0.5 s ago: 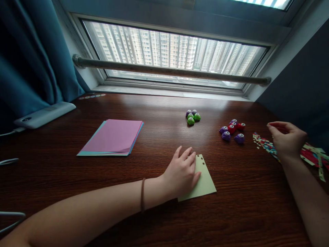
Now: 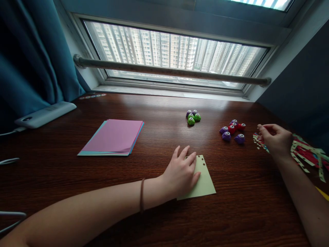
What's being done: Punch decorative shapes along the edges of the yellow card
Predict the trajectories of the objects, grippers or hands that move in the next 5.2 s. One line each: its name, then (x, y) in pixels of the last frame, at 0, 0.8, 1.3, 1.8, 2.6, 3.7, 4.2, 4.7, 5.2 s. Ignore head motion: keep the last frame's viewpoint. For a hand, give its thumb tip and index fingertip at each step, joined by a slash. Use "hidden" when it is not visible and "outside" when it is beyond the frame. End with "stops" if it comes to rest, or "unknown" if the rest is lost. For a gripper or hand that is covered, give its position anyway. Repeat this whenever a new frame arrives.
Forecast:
yellow card: (202, 180) (201, 181) (201, 181) (202, 180) (199, 171) stops
purple craft punch: (240, 139) (236, 131) stops
green craft punch: (191, 121) (191, 121) (191, 121) (195, 125) (213, 159) (208, 160) (205, 163) stops
left hand: (201, 173)/(199, 158) (201, 173)/(199, 159) (202, 173)/(199, 159) (202, 173)/(199, 158) (202, 178)/(197, 153) (205, 179)/(197, 152) unknown
right hand: (260, 127)/(262, 127) (232, 138)/(227, 137) (206, 132)/(202, 124) (197, 128)/(197, 123) (213, 163)/(210, 155) (211, 165)/(208, 157) stops

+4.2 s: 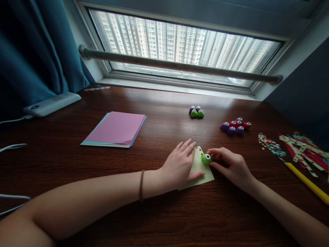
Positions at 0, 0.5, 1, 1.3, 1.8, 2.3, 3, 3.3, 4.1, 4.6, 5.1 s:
right hand: (212, 164)/(209, 153) (212, 163)/(208, 153) (212, 164)/(209, 153) (212, 164)/(209, 151) (212, 164)/(209, 151) (212, 164)/(209, 151) (212, 163)/(209, 151) (212, 163)/(210, 150) (207, 137)/(201, 133) (192, 131)/(192, 127) (188, 132)/(192, 128)

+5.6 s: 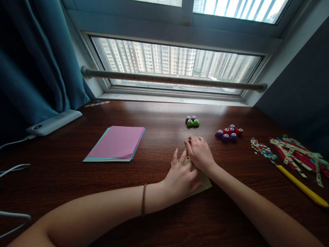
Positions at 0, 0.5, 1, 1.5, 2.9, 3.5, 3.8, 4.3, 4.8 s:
green craft punch: hidden (205, 170) (204, 166) (210, 151) (223, 139) stops
left hand: (205, 184)/(202, 165) (205, 182)/(207, 164) (203, 181)/(207, 161) (203, 181)/(199, 156) (197, 182)/(201, 160) (197, 183)/(200, 161) unknown
right hand: (185, 142)/(188, 141) (194, 136)/(192, 135) (208, 175)/(204, 160) (213, 155)/(211, 151) (203, 167)/(205, 167) (257, 131)/(257, 130) (266, 129)/(265, 130) (212, 132)/(210, 129) (199, 127)/(199, 123)

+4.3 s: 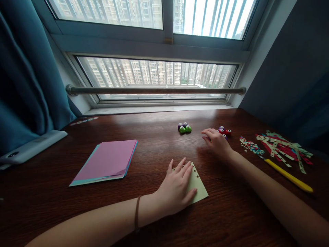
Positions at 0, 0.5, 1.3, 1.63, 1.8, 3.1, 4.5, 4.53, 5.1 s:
yellow card: (194, 183) (194, 183) (193, 183) hidden hidden hidden (192, 180) (192, 181) (198, 189)
green craft punch: (188, 129) (191, 130) (206, 170) (205, 172) (205, 173) (201, 177) (202, 179) (202, 179) hidden
right hand: (204, 136)/(201, 133) (192, 132)/(191, 128) (208, 175)/(205, 170) (207, 179)/(205, 172) (207, 179)/(205, 173) (208, 181)/(201, 172) (204, 163)/(201, 154) (202, 160)/(199, 152) (178, 159)/(182, 150)

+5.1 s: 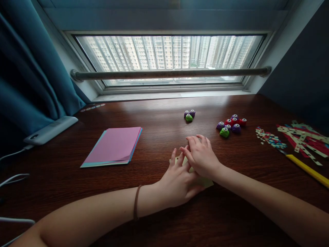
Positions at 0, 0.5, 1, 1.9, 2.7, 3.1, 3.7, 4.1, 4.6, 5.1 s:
yellow card: (204, 181) (205, 182) (203, 180) (196, 171) (201, 174) stops
green craft punch: hidden hidden hidden (208, 171) (223, 140) (226, 136) stops
left hand: (204, 188)/(209, 169) (203, 185)/(209, 172) (205, 186)/(209, 168) (202, 189)/(212, 165) (203, 189)/(204, 162) unknown
right hand: (183, 148)/(187, 140) (180, 150)/(185, 141) (184, 146)/(186, 140) (213, 176)/(202, 157) (224, 143)/(224, 137) (226, 140)/(229, 135) (210, 169)/(209, 169) (210, 168)/(210, 169) (211, 165)/(212, 169) (247, 129)/(245, 128)

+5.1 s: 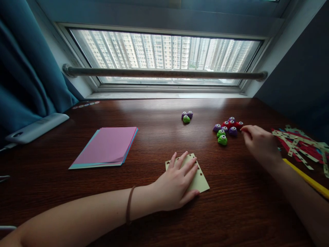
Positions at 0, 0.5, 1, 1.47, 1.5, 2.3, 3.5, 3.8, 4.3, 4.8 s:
yellow card: (196, 178) (196, 178) (196, 178) (196, 178) (196, 178) (196, 178) (194, 179) (194, 177) (193, 171) (193, 171)
green craft punch: (186, 119) (186, 119) (186, 119) (186, 119) (186, 119) (186, 119) (202, 142) (214, 155) (211, 164) (209, 168)
right hand: (243, 133)/(241, 131) (262, 132)/(260, 132) (249, 132)/(250, 131) (268, 129)/(268, 129) (269, 129)/(269, 129) (224, 136)/(223, 134) (203, 146)/(202, 138) (216, 155)/(211, 146) (212, 170)/(209, 161) (209, 175)/(209, 166)

